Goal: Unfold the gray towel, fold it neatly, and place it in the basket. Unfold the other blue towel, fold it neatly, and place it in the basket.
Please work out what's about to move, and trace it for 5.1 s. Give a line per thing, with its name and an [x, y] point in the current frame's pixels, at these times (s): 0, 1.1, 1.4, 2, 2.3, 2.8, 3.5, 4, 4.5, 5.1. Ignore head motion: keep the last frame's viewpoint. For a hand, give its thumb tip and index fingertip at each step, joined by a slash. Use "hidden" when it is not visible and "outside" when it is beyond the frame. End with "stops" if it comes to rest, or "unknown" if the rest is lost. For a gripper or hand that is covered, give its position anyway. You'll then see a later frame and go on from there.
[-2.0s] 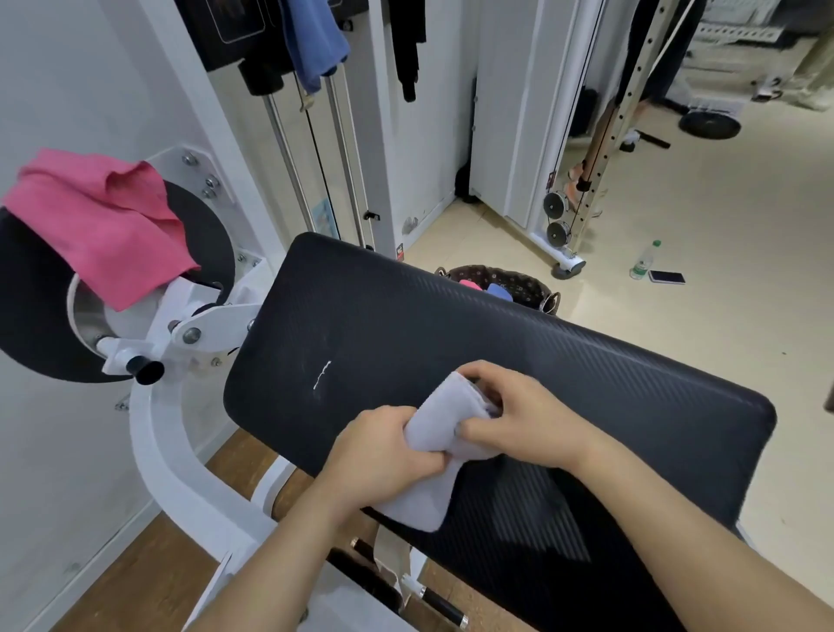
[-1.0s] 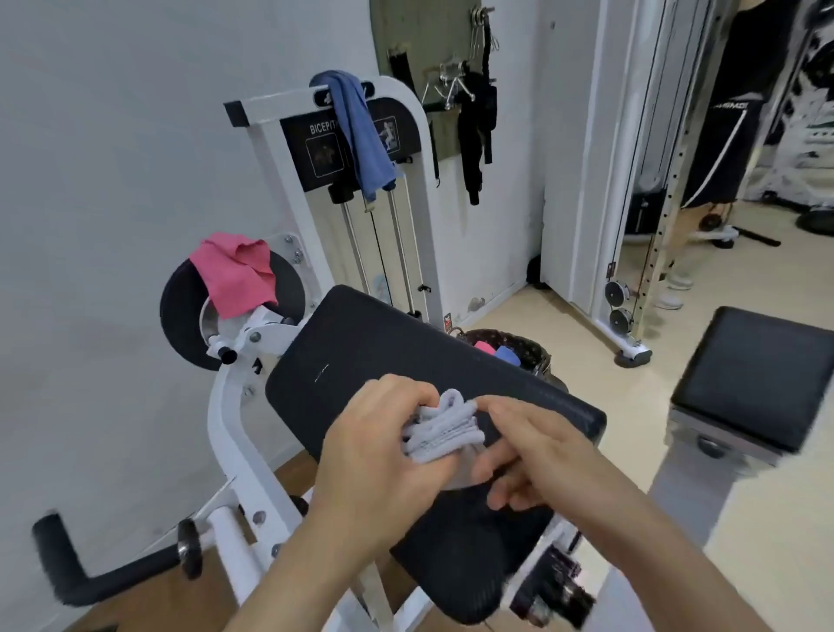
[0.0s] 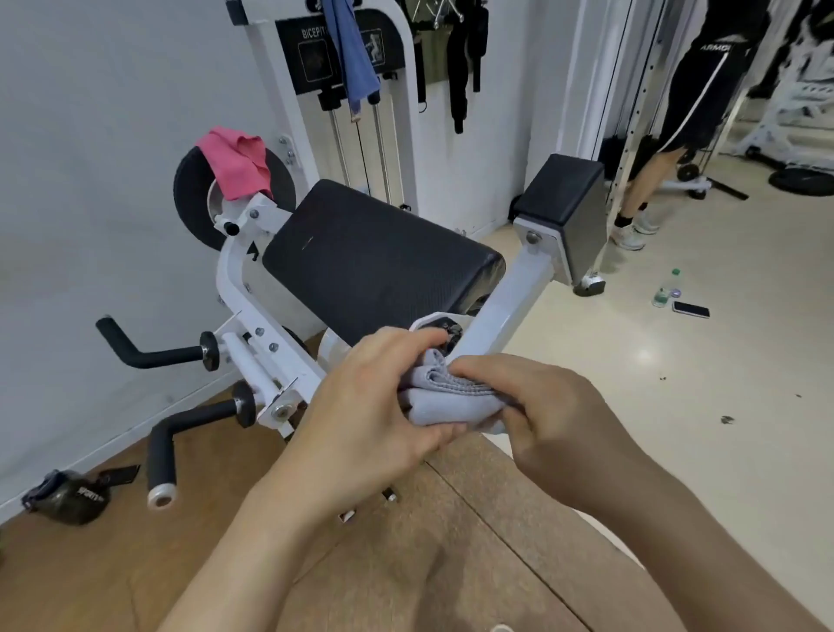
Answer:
gray towel: [450, 395] [765, 261] [676, 202] [549, 179] [519, 195] [461, 217] [471, 255] [473, 265] [473, 267] [474, 256]
left hand: [479, 426]/[457, 328] [712, 261]/[703, 253] [640, 212]/[639, 207] [529, 205]/[521, 194] [520, 217]/[497, 211] [453, 225]/[446, 228] [461, 261]/[455, 267] [462, 278]/[455, 277] [467, 276]/[443, 267] [453, 247]/[446, 251]
right hand: [503, 411]/[449, 355] [764, 262]/[748, 252] [678, 205]/[662, 198] [557, 186]/[543, 183] [518, 192]/[505, 195] [473, 221]/[456, 226] [482, 252]/[471, 253] [476, 258]/[480, 261] [459, 246]/[465, 263] [455, 219]/[455, 223]

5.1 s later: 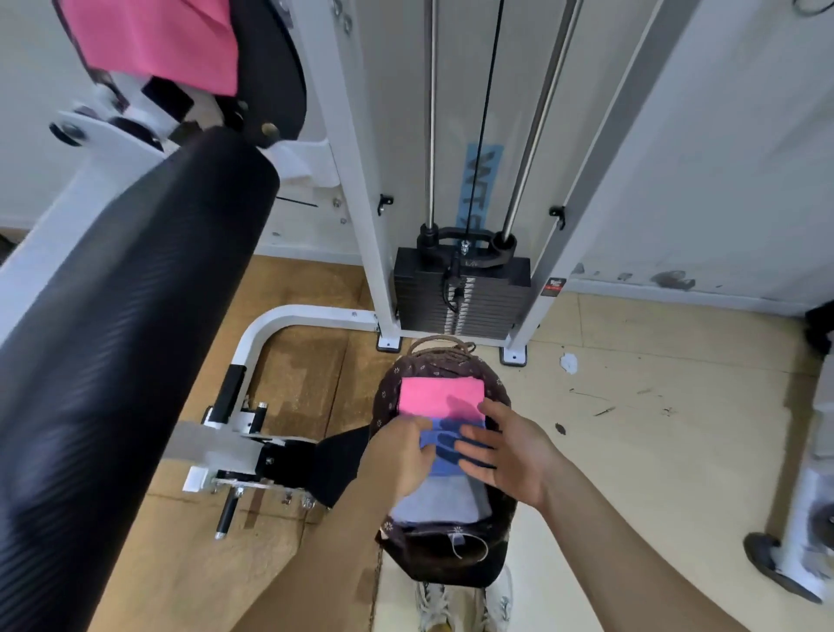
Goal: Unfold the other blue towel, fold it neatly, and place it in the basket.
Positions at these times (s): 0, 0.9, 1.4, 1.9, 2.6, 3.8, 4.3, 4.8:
left hand: [429, 441]/[429, 422] outside outside outside unknown
right hand: [480, 404]/[467, 411] outside unknown

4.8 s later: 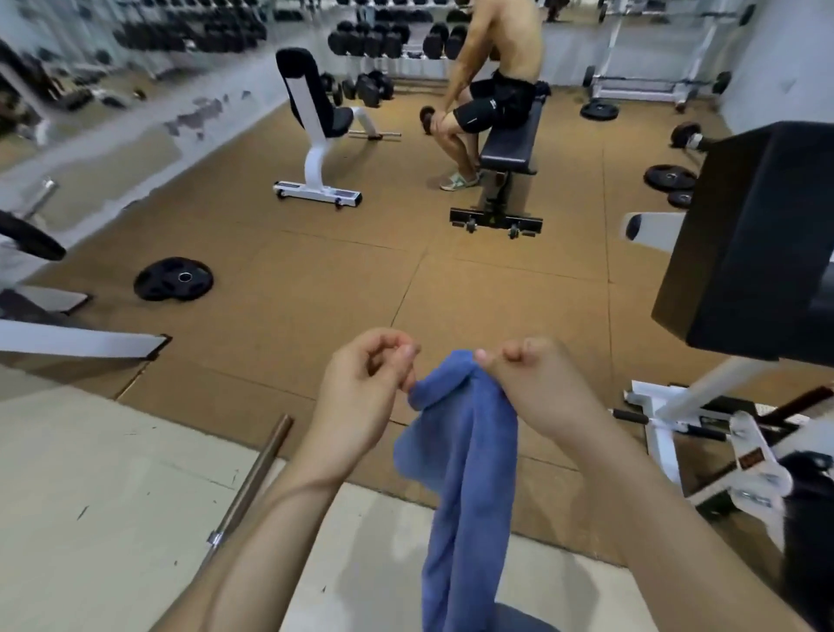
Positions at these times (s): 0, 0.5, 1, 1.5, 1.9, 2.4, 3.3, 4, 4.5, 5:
blue yoga fitness towel: [467, 482] [449, 218] [494, 123] [675, 47] [822, 32] outside outside outside outside outside
left hand: [411, 349]/[420, 351] [466, 152]/[470, 164] [516, 72]/[503, 96] outside outside/[821, 36] outside outside outside outside outside
right hand: [472, 352]/[501, 383] [447, 191]/[449, 191] [562, 97]/[563, 99] [716, 49]/[722, 46] outside outside outside outside outside outside

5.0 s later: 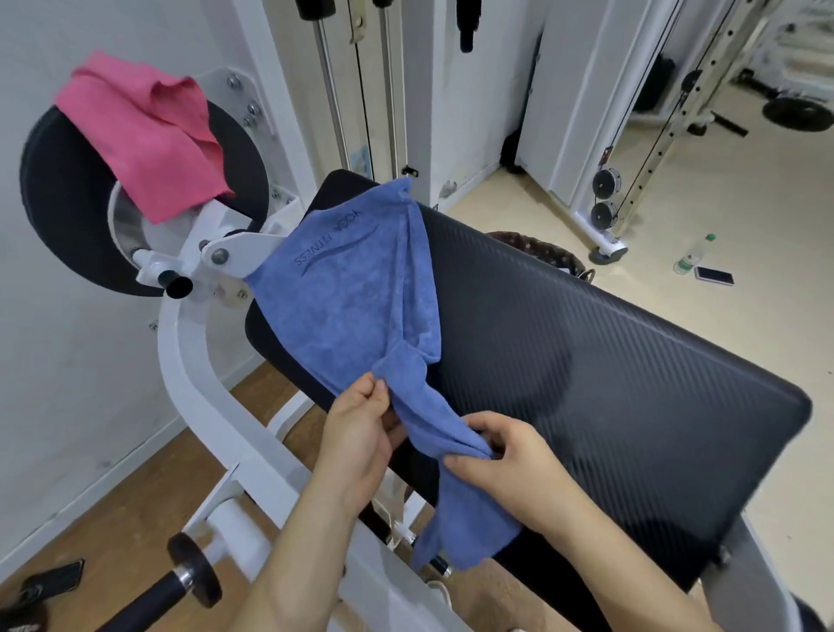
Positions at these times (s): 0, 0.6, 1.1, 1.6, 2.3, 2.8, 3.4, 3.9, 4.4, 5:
blue yoga fitness towel: [391, 352] [426, 357] [479, 377] [517, 393] [564, 419] [510, 414] [496, 377] [499, 375] [424, 331] [387, 309]
left hand: [385, 382]/[407, 366] [504, 407]/[537, 365] [658, 469]/[634, 460] [630, 558]/[619, 559] [593, 486]/[621, 486] [441, 282]/[461, 272] [433, 237]/[435, 228] [398, 233]/[416, 200] [269, 302]/[272, 288] [241, 317]/[235, 303]
right hand: [445, 457]/[445, 435] [549, 424]/[544, 429] [705, 352]/[730, 365] [762, 352]/[750, 338] [829, 377]/[789, 346] [590, 332]/[583, 331] [589, 315]/[597, 291] [597, 262]/[607, 260] [393, 190]/[405, 204] [351, 172]/[356, 164]

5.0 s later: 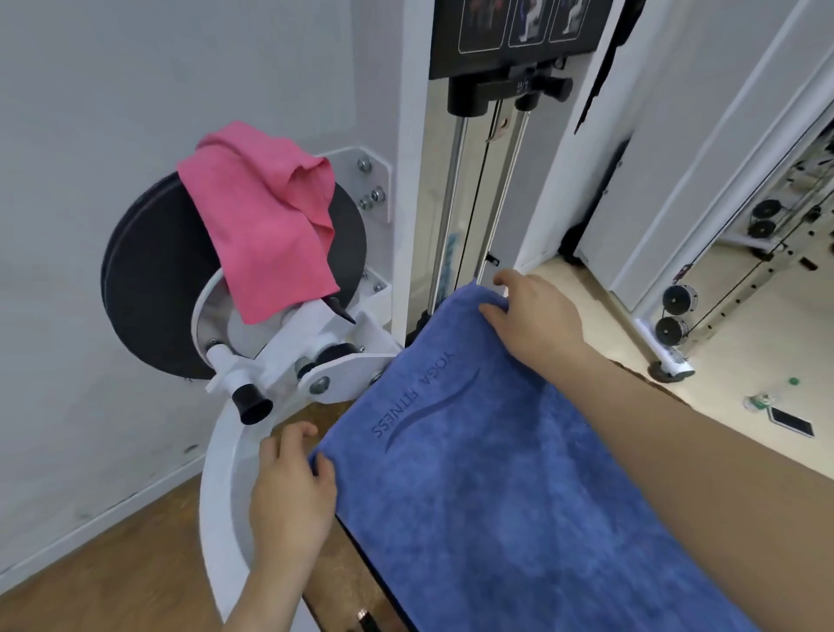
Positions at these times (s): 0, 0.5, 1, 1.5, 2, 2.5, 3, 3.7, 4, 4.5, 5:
blue yoga fitness towel: [521, 502] [560, 545] outside outside outside outside outside [494, 492] [481, 476] [486, 477] [497, 511]
left hand: [316, 457]/[313, 435] [456, 488]/[412, 390] outside outside outside outside outside [296, 473]/[311, 469] [307, 460]/[312, 458] [313, 461]/[310, 457] [248, 459]/[259, 453]
right hand: [495, 302]/[498, 290] [469, 421]/[481, 366] outside outside outside outside outside [502, 284]/[489, 286] [479, 292]/[472, 295] [469, 292]/[464, 293] [577, 303]/[566, 311]

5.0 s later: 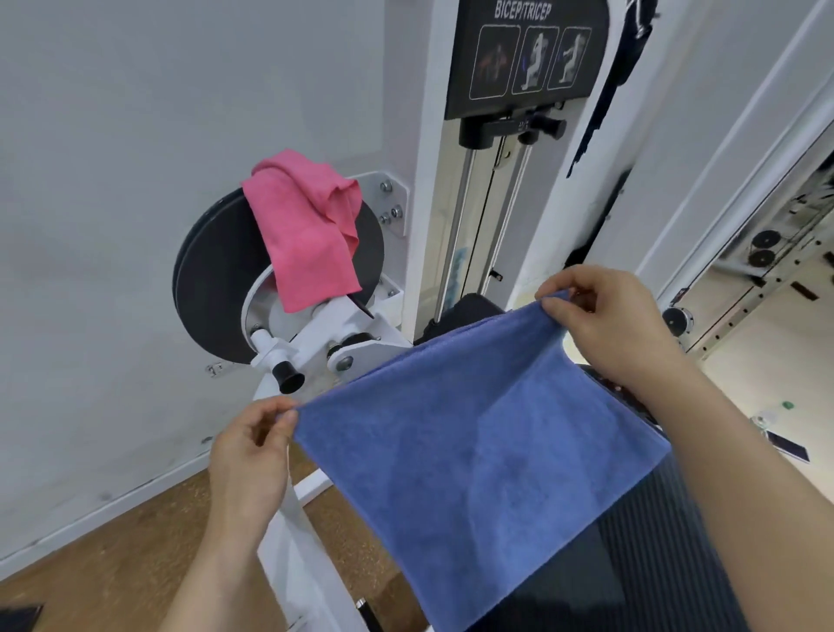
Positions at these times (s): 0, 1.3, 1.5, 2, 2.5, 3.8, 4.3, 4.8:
blue yoga fitness towel: [482, 450] [602, 601] [597, 573] [595, 554] [602, 553] [595, 549] [635, 547] [643, 511]
left hand: [290, 411]/[302, 404] [541, 376]/[553, 370] [542, 364]/[549, 355] [552, 349]/[560, 342] [438, 493]/[447, 486] [382, 566]/[412, 533] [415, 486]/[442, 468] [514, 368]/[534, 359]
right hand: [547, 297]/[537, 301] [827, 621]/[798, 603] outside/[799, 565] outside/[801, 528] outside outside outside outside/[829, 565]

